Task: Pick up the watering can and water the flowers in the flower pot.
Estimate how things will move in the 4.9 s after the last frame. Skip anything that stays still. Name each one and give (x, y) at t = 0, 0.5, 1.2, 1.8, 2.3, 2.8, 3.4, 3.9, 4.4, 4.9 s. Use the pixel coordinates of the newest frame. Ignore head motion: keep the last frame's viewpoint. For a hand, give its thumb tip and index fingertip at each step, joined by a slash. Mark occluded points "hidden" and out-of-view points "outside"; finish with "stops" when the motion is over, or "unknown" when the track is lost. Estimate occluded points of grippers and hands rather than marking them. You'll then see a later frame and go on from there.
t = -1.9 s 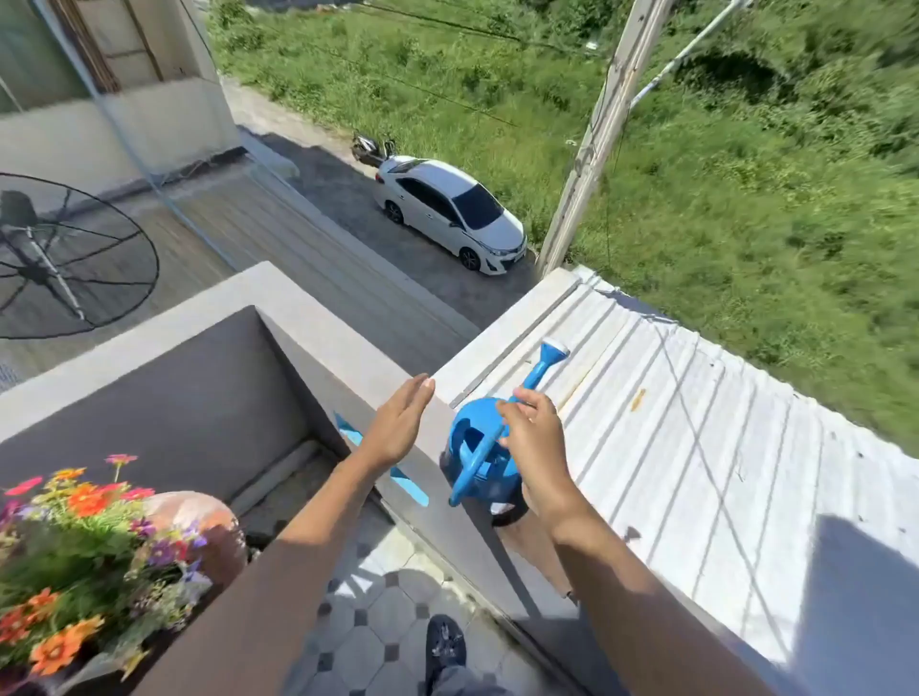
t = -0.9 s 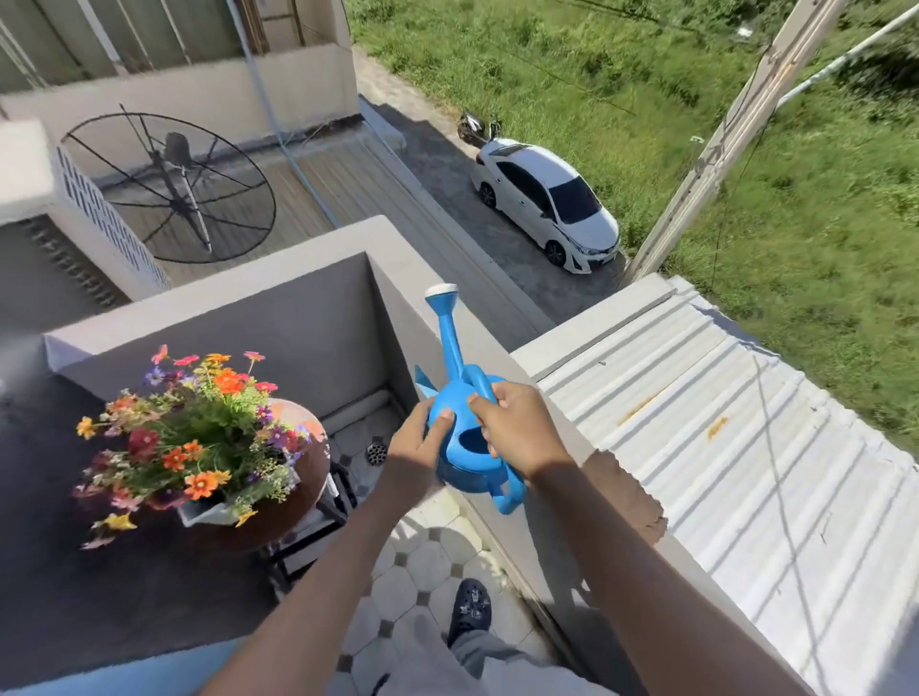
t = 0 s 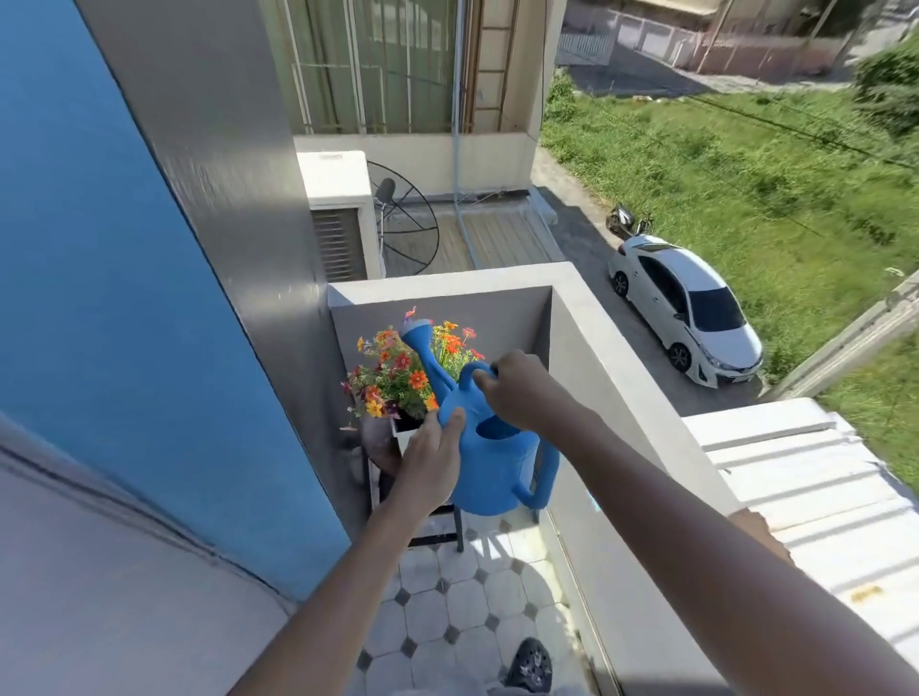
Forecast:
blue watering can: (488, 448) (507, 444) (534, 445) (493, 463) (529, 473) (544, 479) (510, 476) (529, 492) (579, 498) (606, 507)
left hand: (460, 406)/(465, 423) (479, 387)/(482, 417) (497, 387)/(505, 416) (453, 405)/(458, 437) (492, 412)/(496, 444) (503, 424)/(507, 447) (467, 420)/(470, 451) (482, 438)/(484, 465) (532, 445)/(532, 465) (563, 448)/(564, 471)
right hand: (481, 370)/(497, 395) (491, 356)/(507, 367) (511, 357)/(528, 365) (459, 365)/(482, 377) (503, 375)/(523, 394) (514, 385)/(533, 399) (477, 380)/(492, 392) (494, 396)/(508, 408) (542, 404)/(554, 418) (572, 413)/(587, 425)

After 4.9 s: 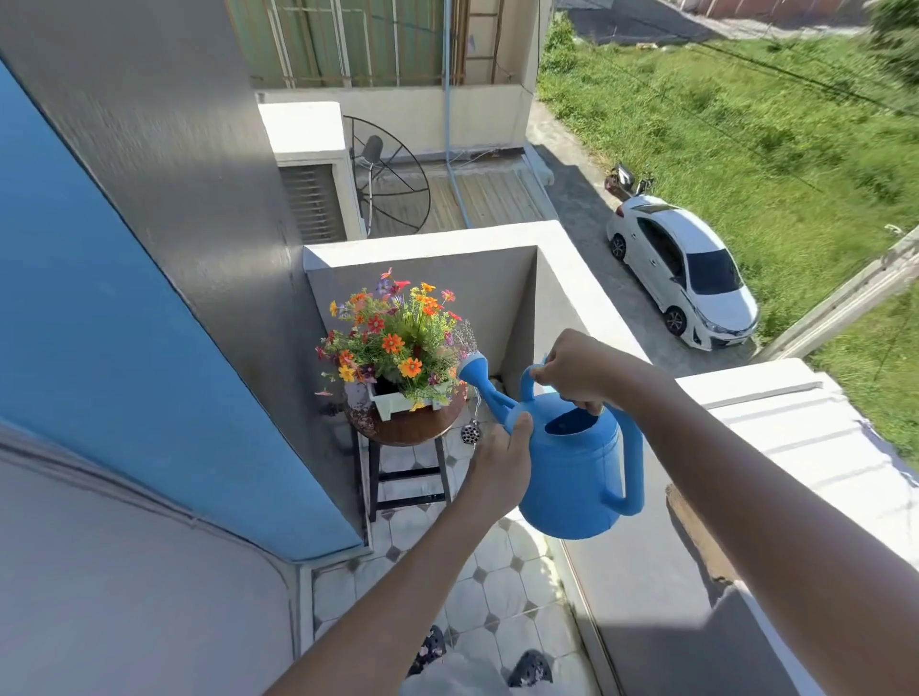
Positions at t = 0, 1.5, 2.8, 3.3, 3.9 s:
blue watering can: (569, 466) (491, 431) (573, 393) (670, 391) (676, 388)
left hand: (526, 408)/(531, 431) (447, 376)/(453, 406) (565, 357)/(564, 363) (673, 357)/(677, 372) (675, 348)/(680, 358)
right hand: (537, 373)/(552, 386) (456, 333)/(478, 356) (604, 344)/(603, 366) (712, 351)/(695, 357) (708, 351)/(696, 352)

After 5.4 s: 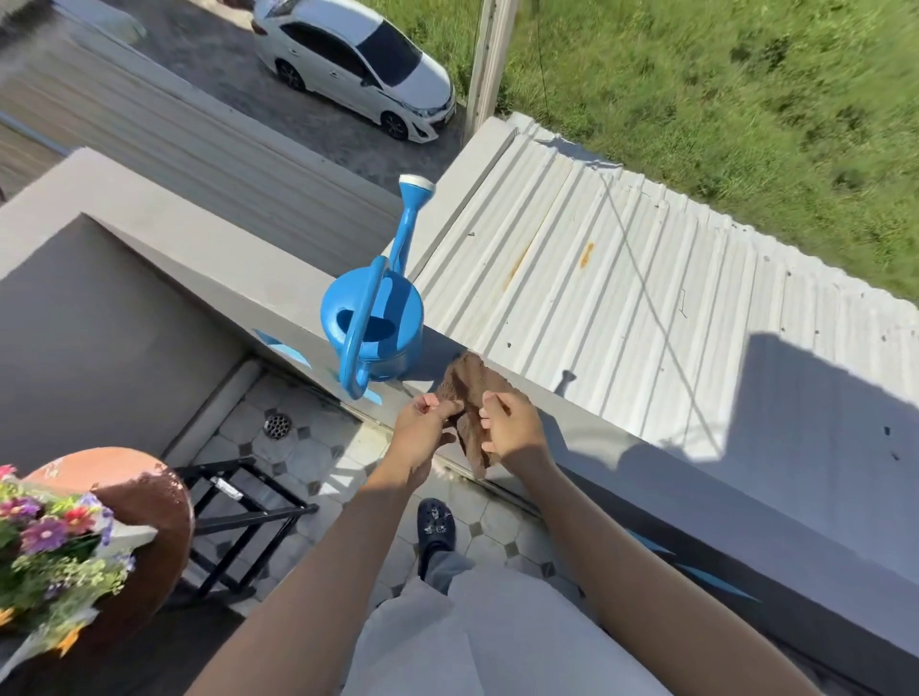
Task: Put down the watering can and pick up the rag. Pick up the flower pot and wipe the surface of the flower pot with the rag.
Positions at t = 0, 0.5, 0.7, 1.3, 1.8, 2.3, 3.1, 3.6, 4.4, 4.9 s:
brown rag: (470, 402) (307, 459) (232, 506) (198, 485) (181, 464) (186, 472) outside outside outside outside
white flower pot with colorful flowers: (50, 571) (50, 571) (50, 571) outside (29, 564) outside outside outside outside outside
left hand: (462, 408)/(453, 404) (260, 563)/(262, 556) (117, 650)/(145, 643) outside/(9, 675) (32, 625)/(37, 656) outside outside outside outside outside
right hand: (485, 395)/(478, 406) (269, 507)/(272, 501) (186, 552)/(197, 527) (153, 512)/(150, 505) (127, 490)/(126, 494) (127, 502)/(143, 511) outside outside outside outside

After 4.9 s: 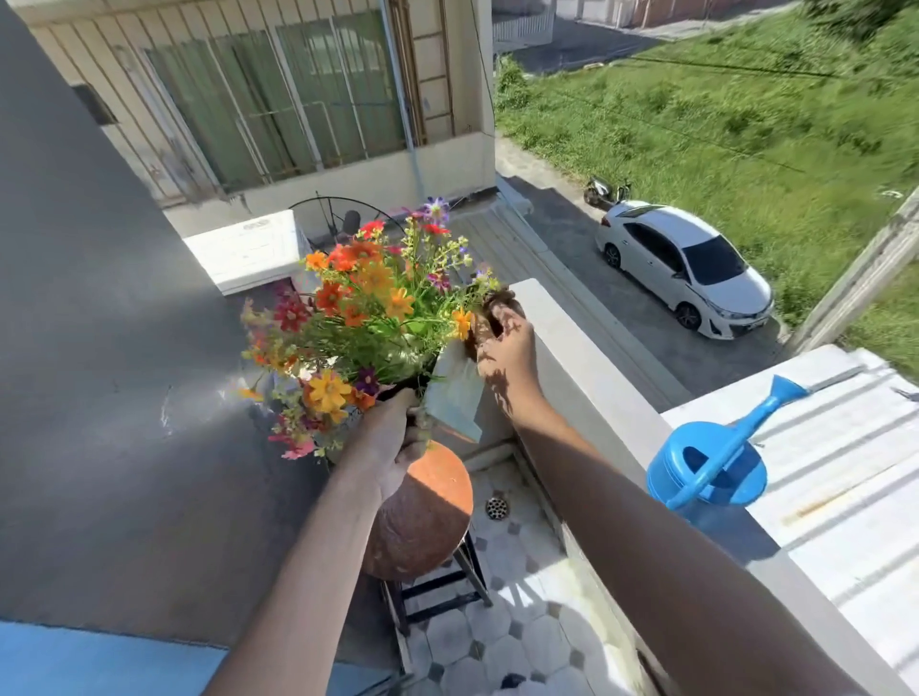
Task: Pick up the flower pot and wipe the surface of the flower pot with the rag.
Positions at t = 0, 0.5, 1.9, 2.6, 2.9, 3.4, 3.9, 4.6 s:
brown rag: (491, 319) (475, 354) hidden hidden (512, 317) (452, 386) (484, 300) (460, 320)
white flower pot with colorful flowers: (381, 342) (371, 339) (378, 321) (385, 313) (376, 316) (362, 305) (373, 314) (359, 297)
left hand: (416, 396)/(418, 408) (408, 392)/(415, 405) (416, 373)/(425, 385) (419, 366)/(433, 379) (412, 377)/(413, 392) (394, 365)/(408, 368) (415, 363)/(430, 376) (403, 350)/(398, 356)
right hand: (479, 308)/(474, 324) (461, 352)/(453, 369) unknown

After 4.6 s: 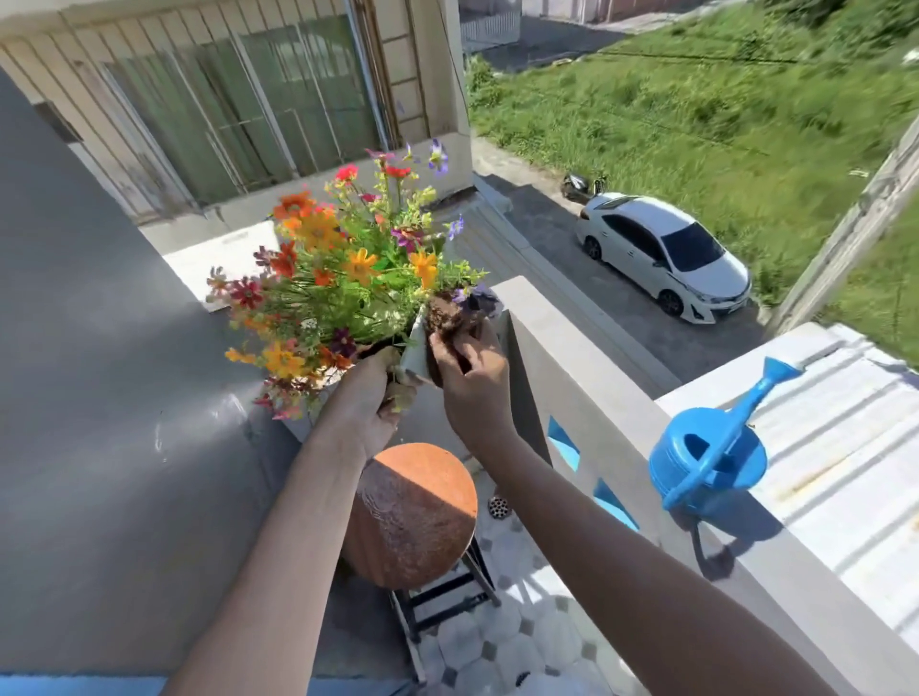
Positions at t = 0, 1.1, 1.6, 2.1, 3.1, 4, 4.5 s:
brown rag: (458, 324) (503, 317) (535, 368) (481, 377) (451, 319) (436, 381) (487, 329)
white flower pot with colorful flowers: (355, 307) (387, 304) (426, 325) (413, 322) (341, 330) (342, 313) (338, 315)
left hand: (402, 358)/(399, 365) (375, 367)/(358, 373) (394, 372)/(374, 386) (423, 402)/(446, 418) (383, 396)/(393, 400) (376, 385)/(377, 388) (382, 389)/(381, 391)
right hand: (447, 343)/(454, 328) (492, 294)/(489, 300) (558, 341)/(537, 330) (462, 350)/(483, 357) (441, 357)/(446, 365) (433, 429)/(434, 437) (473, 359)/(462, 345)

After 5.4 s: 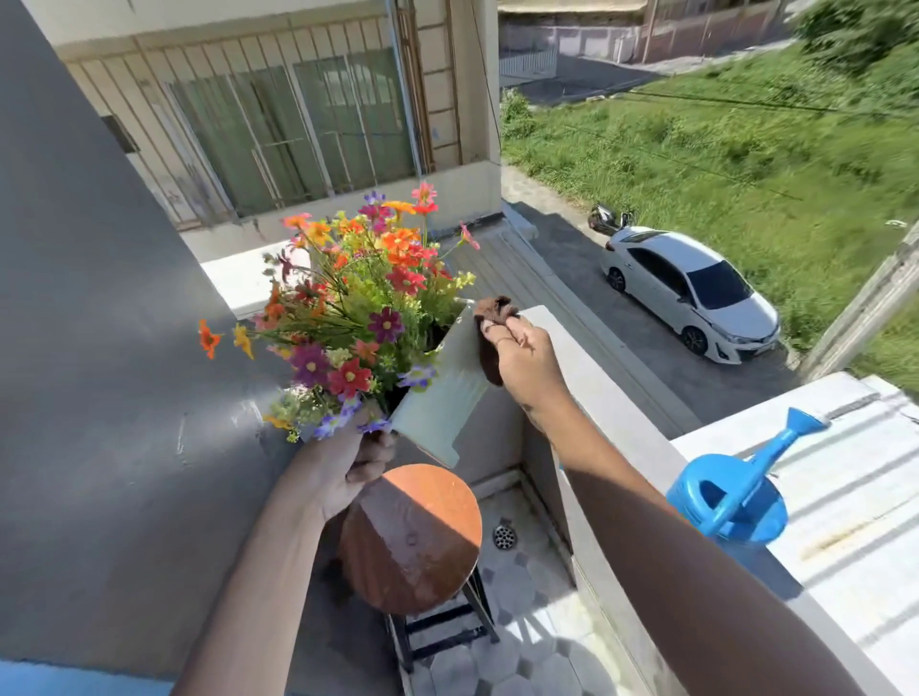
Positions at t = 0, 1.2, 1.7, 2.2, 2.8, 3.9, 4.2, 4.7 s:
brown rag: (494, 334) (461, 421) (472, 368) (489, 344) (505, 336) (516, 391) (510, 382) (463, 406)
white flower pot with colorful flowers: (378, 344) (407, 338) (394, 333) (393, 319) (398, 315) (416, 348) (412, 375) (371, 408)
left hand: (384, 418)/(379, 424) (414, 379)/(439, 423) (419, 399)/(428, 416) (416, 377)/(416, 397) (403, 379)/(414, 395) (418, 401)/(417, 433) (396, 442)/(398, 458) (365, 461)/(372, 467)
right hand: (485, 329)/(478, 344) (450, 382)/(462, 396) (454, 382)/(459, 398) (453, 384)/(463, 374) (505, 398)/(511, 371) (529, 409)/(520, 409) (507, 375)/(509, 384) (469, 414)/(469, 417)

